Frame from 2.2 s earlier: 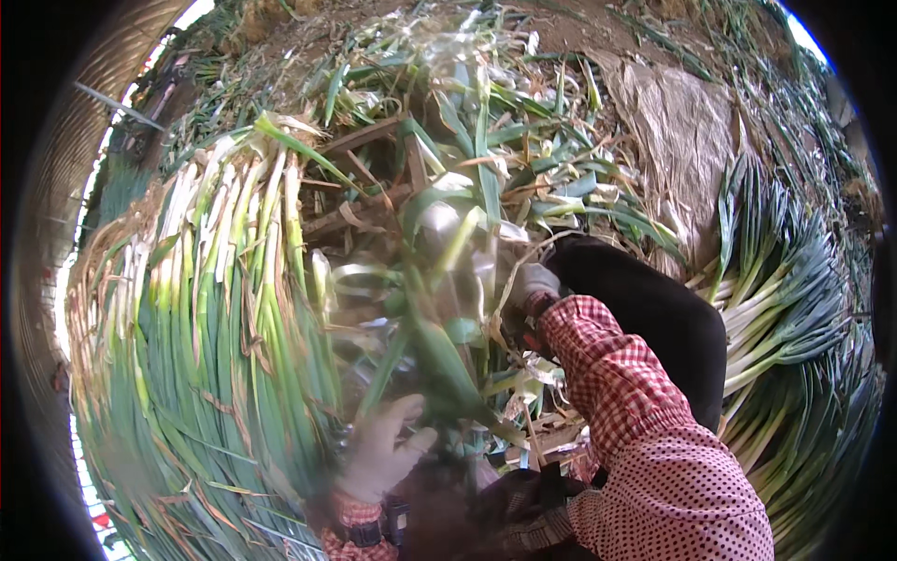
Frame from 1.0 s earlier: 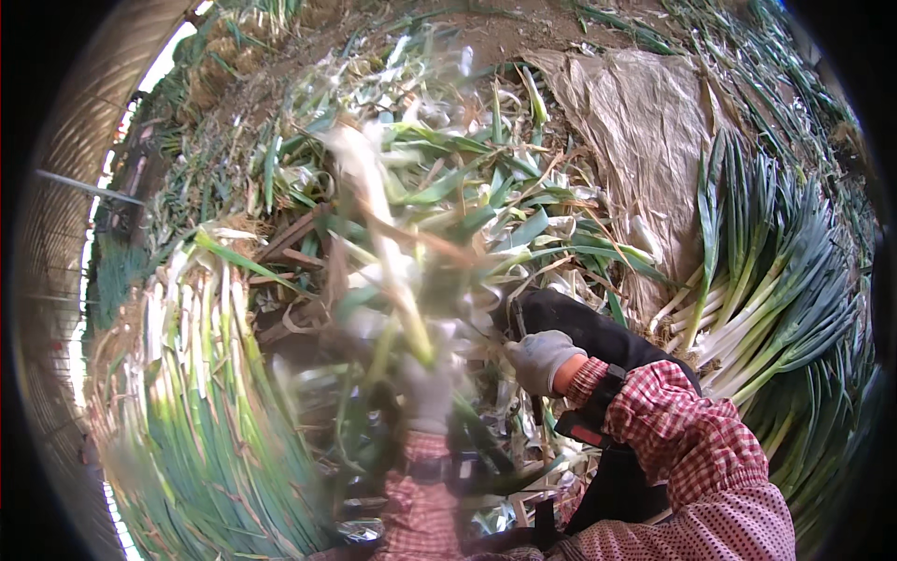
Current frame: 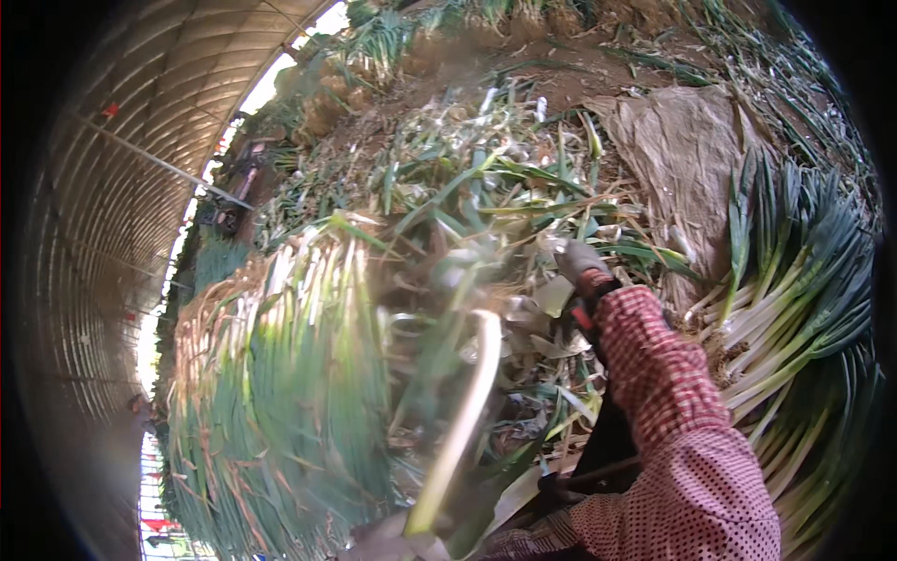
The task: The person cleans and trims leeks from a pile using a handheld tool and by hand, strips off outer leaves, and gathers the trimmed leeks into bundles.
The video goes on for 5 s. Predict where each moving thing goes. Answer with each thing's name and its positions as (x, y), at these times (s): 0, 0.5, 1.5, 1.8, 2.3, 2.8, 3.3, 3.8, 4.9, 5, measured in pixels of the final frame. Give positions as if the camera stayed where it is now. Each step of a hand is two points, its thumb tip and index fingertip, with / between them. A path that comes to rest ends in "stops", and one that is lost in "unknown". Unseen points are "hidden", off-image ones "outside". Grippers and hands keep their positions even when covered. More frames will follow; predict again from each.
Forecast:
single long leek: (443, 474) (391, 306) hidden hidden hidden hidden hidden hidden hidden hidden
handheld trimming tool with hose: hidden hidden hidden hidden hidden (452, 354) (454, 318) (409, 332) (510, 335) (499, 335)
left hand: (421, 500)/(431, 491) (354, 382)/(345, 330) (462, 448)/(458, 432) (514, 440)/(510, 424) (473, 460)/(471, 443) (486, 382)/(515, 379) (482, 356)/(484, 355) (463, 398)/(461, 397) (533, 387)/(531, 380) (515, 391)/(509, 388)
right hand: (541, 267)/(542, 248) (486, 230)/(481, 212) (632, 280)/(636, 268) (586, 361)/(582, 356) (546, 456)/(545, 443) (640, 453)/(585, 442) (586, 422)/(555, 375) (548, 391)/(550, 380) (491, 370)/(492, 367) (493, 365)/(492, 360)

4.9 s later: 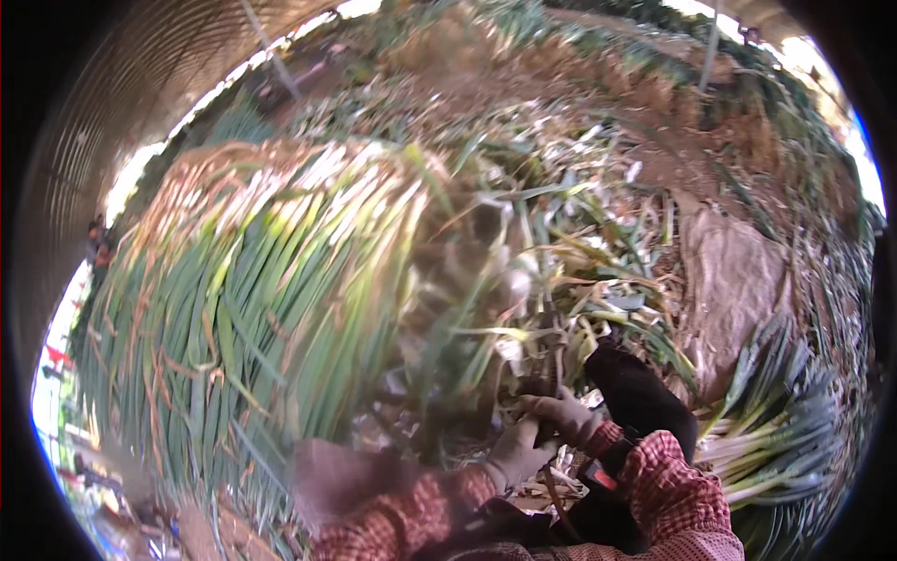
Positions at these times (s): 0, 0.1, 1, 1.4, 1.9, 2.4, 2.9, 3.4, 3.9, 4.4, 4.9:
handheld trimming tool with hose: (555, 376) (542, 370) (547, 358) (598, 329) (535, 366) (527, 382) (535, 387) (527, 383) (510, 375) (442, 351) (415, 353)
bunch of leeks: hidden hidden hidden (384, 264) (412, 279) (423, 302) (423, 302) (423, 302) (411, 321) (400, 326) (390, 336)
clump of loose leek leaves: (469, 344) (469, 344) (481, 316) (508, 241) (536, 247) stops
left hand: (556, 435)/(551, 426) (536, 432)/(524, 424) (490, 374)/(479, 327) (421, 209)/(392, 204) (431, 276)/(399, 277) (392, 284)/(366, 247) (389, 277)/(372, 247) (379, 247)/(363, 230) (385, 300)/(365, 306) (366, 317)/(348, 329) (340, 345)/(315, 348)
right hand: (523, 402)/(518, 397) (525, 397)/(519, 390) (563, 398)/(544, 375) (607, 371)/(586, 346) (549, 415)/(541, 386) (540, 428)/(536, 396) (548, 434)/(549, 395) (542, 430)/(542, 391) (530, 430)/(525, 386) (446, 403)/(445, 366) (409, 407)/(401, 370)

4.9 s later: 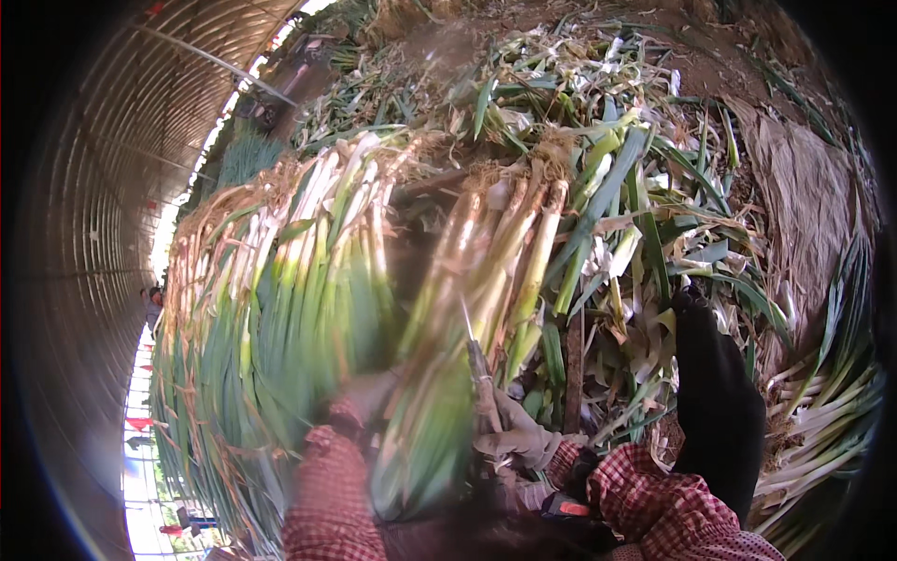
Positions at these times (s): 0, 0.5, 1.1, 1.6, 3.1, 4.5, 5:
handheld trimming tool with hose: (481, 379) (449, 400) (601, 451) (530, 463) (585, 376) (565, 502) (529, 352)
bunch of leeks: (451, 351) (393, 406) (472, 451) (433, 434) (475, 435) (482, 453) (466, 446)
left hand: (399, 368)/(376, 370) (298, 438)/(287, 429) (499, 421)/(478, 385) (529, 498)/(508, 473) (532, 413)/(525, 402) (516, 428)/(484, 411) (488, 414)/(481, 409)
right hand: (482, 448)/(469, 399) (474, 478)/(436, 413) (604, 492)/(586, 464) (555, 500)/(548, 437) (595, 421)/(599, 356) (586, 537)/(584, 466) (538, 394)/(542, 331)

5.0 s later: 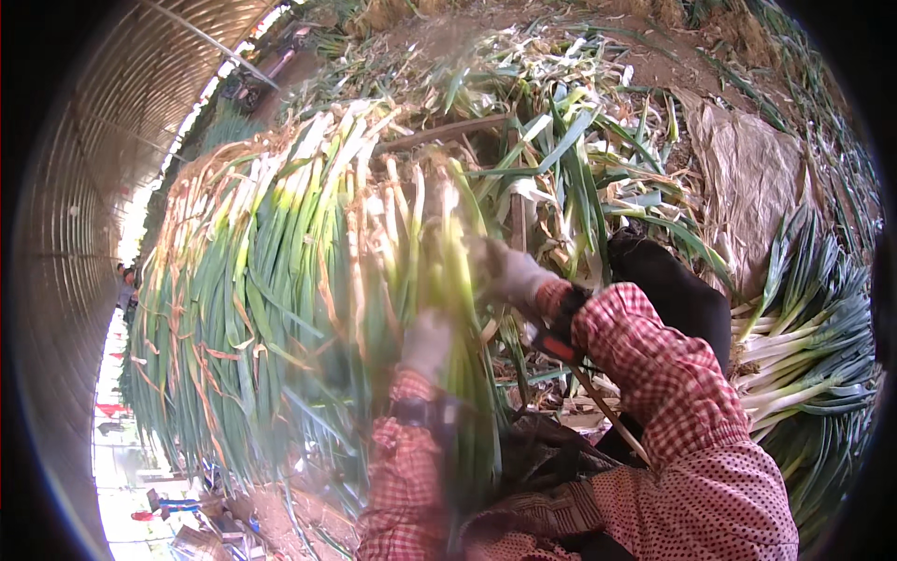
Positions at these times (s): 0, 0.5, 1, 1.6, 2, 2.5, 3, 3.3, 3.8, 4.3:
handheld trimming tool with hose: (479, 252) (513, 380) (486, 299) (465, 293) (485, 314) (486, 228) (487, 290) (535, 278) (510, 275) (481, 235)
bunch of leeks: (428, 309) (426, 330) (425, 310) (419, 298) (423, 285) (425, 280) (394, 294) stops
handful of peeled leeks: hidden hidden hidden hidden (445, 299) (467, 281) (426, 297) (475, 281) (514, 319) (503, 318)
left hand: (447, 317)/(441, 317) (421, 319)/(424, 323) (425, 302)/(417, 304) (412, 273)/(399, 272) (447, 280)/(426, 274) (490, 323)/(463, 306) (426, 284)/(412, 275) (474, 264)/(473, 268) (522, 334)/(499, 322) (462, 311)/(441, 310)
right hand: (487, 285)/(490, 240) (535, 421)/(521, 355) (509, 343)/(499, 284) (483, 334)/(475, 281) (521, 364)/(502, 298) (490, 258)/(499, 218) (511, 335)/(498, 277) (553, 325)/(555, 264) (532, 319)/(520, 262) (499, 270)/(494, 229)

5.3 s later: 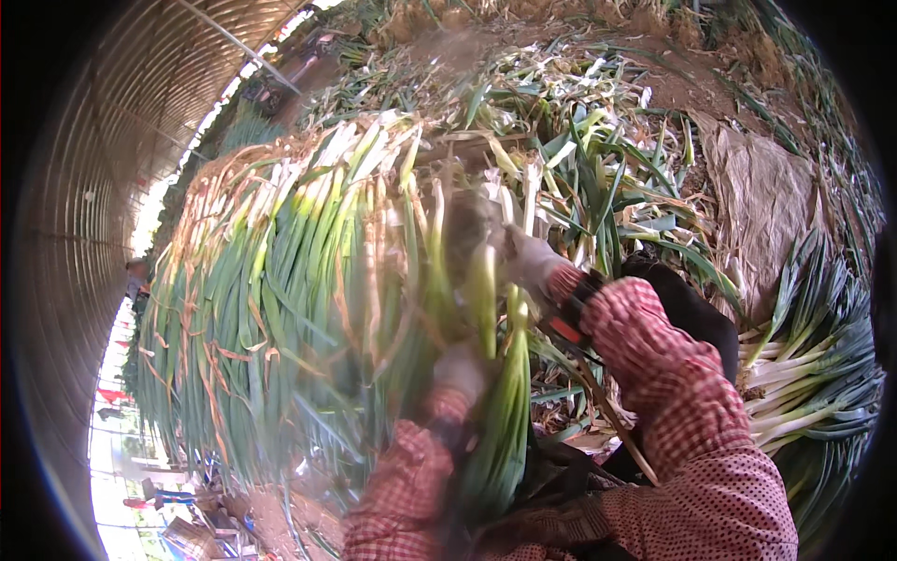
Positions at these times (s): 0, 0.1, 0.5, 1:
handheld trimming tool with hose: (493, 236) (482, 296) (445, 258) (503, 350)
single leek: (484, 323) (483, 350) (464, 338) (464, 338)
left hand: (512, 352)/(485, 354) (486, 380)/(468, 378) (437, 307)/(420, 299) (427, 298)/(427, 298)
right hand: (498, 276)/(509, 242) (493, 336)/(478, 289) (456, 284)/(454, 258) (538, 390)/(512, 331)

